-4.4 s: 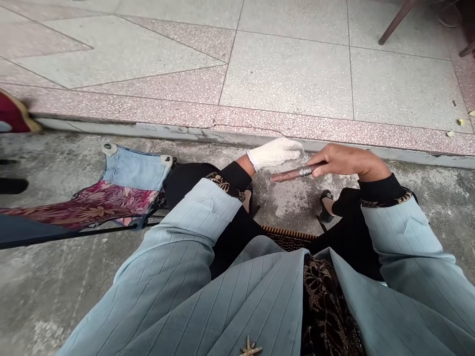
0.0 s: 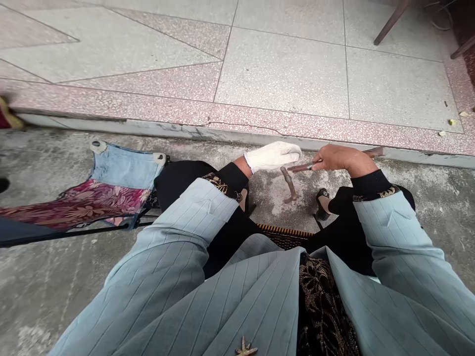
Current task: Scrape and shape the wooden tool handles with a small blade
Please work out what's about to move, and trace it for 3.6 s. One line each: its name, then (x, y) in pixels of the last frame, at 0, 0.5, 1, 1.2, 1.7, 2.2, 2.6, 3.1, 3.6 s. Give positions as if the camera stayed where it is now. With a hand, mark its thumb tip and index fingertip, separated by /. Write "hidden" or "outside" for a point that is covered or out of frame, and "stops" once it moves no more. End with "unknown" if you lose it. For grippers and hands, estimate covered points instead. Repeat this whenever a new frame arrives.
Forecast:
wooden tool handle with metal band: (318, 164) (312, 142) (324, 155) (308, 178) (314, 144) (309, 172) (312, 141) (312, 174) (315, 144)
small curved metal blade: (289, 184) (290, 183) (288, 181) (288, 176) (277, 178) (267, 180) (280, 182) (269, 185) (269, 192)
left hand: (300, 157)/(296, 162) (307, 160)/(301, 168) (303, 168)/(297, 174) (299, 158)/(297, 163) (303, 171)/(297, 177) (301, 164)/(300, 166) (308, 166)/(303, 173) (300, 158)/(299, 162) (306, 171)/(300, 176)
right hand: (312, 168)/(317, 170) (308, 149)/(313, 155) (313, 158)/(319, 160) (309, 181)/(309, 182) (311, 149)/(313, 154) (309, 179)/(309, 181) (310, 147)/(311, 154) (315, 178)/(312, 181) (313, 148)/(317, 154)

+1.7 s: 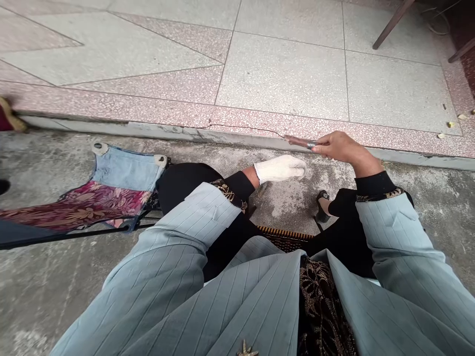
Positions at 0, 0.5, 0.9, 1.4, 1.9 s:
wooden tool handle with metal band: (315, 146) (309, 174) (312, 144) (312, 176) (315, 146)
small curved metal blade: (278, 180) (268, 183) (281, 184) (270, 187) (270, 194)
left hand: (304, 174)/(298, 179) (301, 166)/(301, 168) (309, 168)/(304, 175) (301, 161)/(300, 164) (307, 173)/(301, 178)
right hand: (311, 152)/(313, 156) (310, 181)/(309, 184) (310, 149)/(312, 156) (315, 181)/(313, 183) (314, 151)/(317, 156)

